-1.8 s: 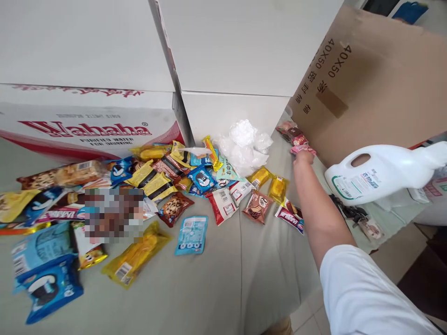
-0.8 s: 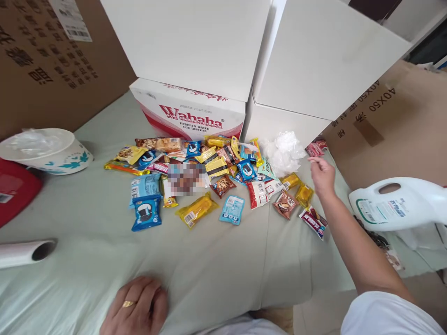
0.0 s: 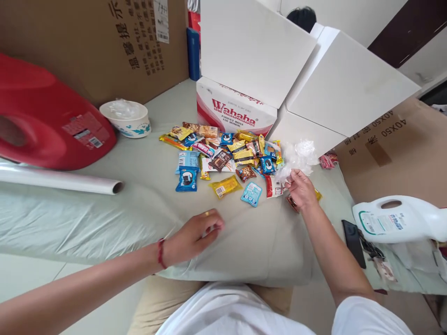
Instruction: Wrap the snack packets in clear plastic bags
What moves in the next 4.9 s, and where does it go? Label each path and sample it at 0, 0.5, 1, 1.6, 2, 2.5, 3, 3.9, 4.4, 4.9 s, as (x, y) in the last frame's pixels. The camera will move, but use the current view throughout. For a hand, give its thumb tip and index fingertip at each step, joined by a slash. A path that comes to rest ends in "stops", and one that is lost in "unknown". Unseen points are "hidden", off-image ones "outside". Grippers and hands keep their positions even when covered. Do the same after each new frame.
clear plastic bag: (288, 173) (247, 186) (246, 187) (249, 191) (252, 196) (249, 190) (250, 193) (251, 208) (259, 200) (246, 200)
clear plastic bag: hidden (276, 184) (260, 192) (268, 189) (273, 188) (280, 185) (286, 154) stops
left hand: (220, 230)/(223, 233) (247, 189)/(251, 186) (247, 191)/(244, 195) (244, 192)/(239, 198) (248, 195)/(246, 197) (246, 192)/(240, 197) (246, 193)/(241, 198) (253, 199)/(249, 204) (244, 188)/(239, 194) (248, 192)/(244, 197)
right hand: (291, 172)/(291, 175) (270, 190)/(271, 192) (262, 194)/(265, 195) (258, 188)/(259, 184) (258, 196)/(258, 197) (282, 186)/(282, 187) (278, 173)/(274, 174) (258, 201)/(254, 200) (274, 200)/(276, 198) (244, 201)/(245, 203)

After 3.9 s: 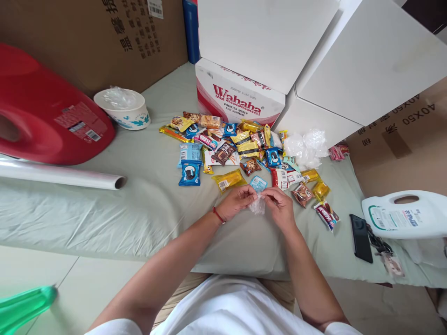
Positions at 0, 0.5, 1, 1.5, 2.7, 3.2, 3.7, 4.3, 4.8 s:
clear plastic bag: (257, 204) (266, 196) (252, 195) (266, 198) (274, 199) (262, 195) (279, 192) (283, 211) (293, 215)
left hand: (259, 195)/(255, 199) (250, 183)/(245, 189) (254, 188)/(250, 192) (253, 190)/(250, 192) (259, 199)/(255, 204) (257, 197)/(254, 201) (244, 184)/(239, 187) (263, 201)/(255, 203) (264, 217)/(260, 207)
right hand: (264, 196)/(260, 196) (281, 195)/(284, 194) (250, 197)/(250, 198) (283, 194)/(285, 196) (287, 183)/(289, 185) (265, 203)/(267, 201) (316, 209)/(316, 210) (302, 222)/(300, 220) (265, 212)/(263, 210)

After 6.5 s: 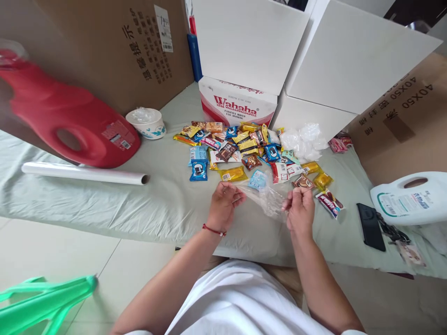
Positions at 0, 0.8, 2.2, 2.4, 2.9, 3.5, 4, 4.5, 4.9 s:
clear plastic bag: (265, 196) (247, 214) (250, 207) (255, 208) (250, 214) (257, 218) (255, 219) (253, 222) (247, 227)
dark blue cookie packet: (272, 153) (272, 153) (272, 153) (272, 153) (272, 153) (272, 153) (271, 150) (243, 223) (244, 217)
left hand: (239, 184)/(233, 188) (245, 214)/(241, 230) (230, 198)/(232, 197) (228, 202)/(233, 202) (213, 215)/(222, 204) (241, 208)/(248, 198) (229, 210)/(232, 196) (228, 210)/(231, 195) (228, 210)/(230, 199)
right hand: (294, 187)/(294, 193) (274, 196)/(275, 203) (285, 217)/(280, 219) (308, 226)/(302, 230) (244, 261)/(234, 263) (281, 253)/(281, 260) (268, 155)/(270, 149) (243, 210)/(242, 216) (192, 172)/(206, 163)

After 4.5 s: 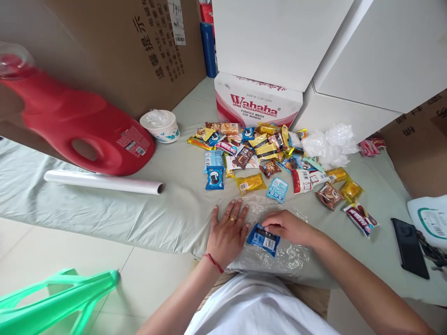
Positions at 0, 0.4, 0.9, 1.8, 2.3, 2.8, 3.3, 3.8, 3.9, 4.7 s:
clear plastic bag: (276, 242) (268, 246) (269, 244) (274, 244) (267, 229) (262, 230) (266, 223) (274, 225) (274, 226) (257, 224)
dark blue cookie packet: (263, 239) (263, 231) (263, 231) (263, 231) (263, 231) (263, 231) (263, 231) (263, 231) (263, 231) (258, 228)
dark blue cookie packet: (214, 178) (212, 177) (274, 197) (268, 234) (276, 234) (276, 234) (276, 234) (276, 234) (276, 234) (267, 231)
left hand: (247, 224)/(249, 207) (247, 224)/(248, 211) (247, 225)/(249, 207) (244, 220)/(244, 203) (232, 245)/(239, 231) (224, 236)/(227, 239) (225, 210)/(223, 202) (250, 217)/(253, 213) (249, 213)/(248, 210) (255, 220)/(250, 223)
right hand: (265, 227)/(263, 233) (208, 182)/(223, 171) (276, 196)/(268, 194) (267, 240)/(261, 222) (281, 284)/(272, 259) (293, 243)/(286, 245) (281, 202)/(279, 188) (271, 194)/(272, 195) (271, 198)/(271, 202) (266, 240)/(251, 237)

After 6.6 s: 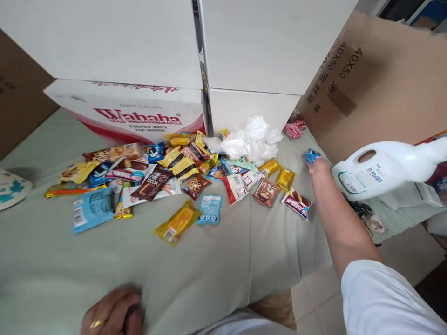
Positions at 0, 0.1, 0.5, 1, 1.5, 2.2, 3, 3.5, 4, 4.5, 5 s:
clear plastic bag: (312, 156) (312, 155) (308, 144) (304, 131) stops
clear plastic bag: (235, 145) (235, 145) (235, 145) (230, 148) (212, 160) (200, 226) (200, 231) (207, 220) (205, 223) (207, 221) (189, 249)
dark blue cookie packet: (312, 158) (312, 156) (308, 145) (304, 131) stops
dark blue cookie packet: (312, 155) (311, 154) (307, 143) (304, 130) stops

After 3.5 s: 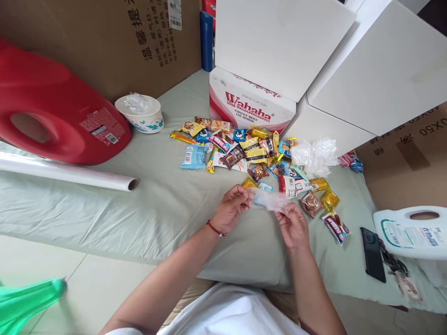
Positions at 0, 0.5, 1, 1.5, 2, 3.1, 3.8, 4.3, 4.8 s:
clear plastic bag: (270, 200) (270, 201) (268, 201) (252, 214) (271, 221) (268, 204) (258, 203) (242, 233) (253, 239)
left hand: (252, 195)/(247, 199) (253, 204)/(249, 206) (254, 204)/(247, 197) (251, 203)/(249, 198) (261, 205)/(254, 207) (250, 199)/(246, 194) (250, 202)/(241, 205) (213, 229)/(206, 222) (239, 230)/(238, 235)
right hand: (281, 210)/(284, 213) (277, 206)/(275, 193) (284, 208)/(285, 211) (251, 228)/(256, 214) unknown

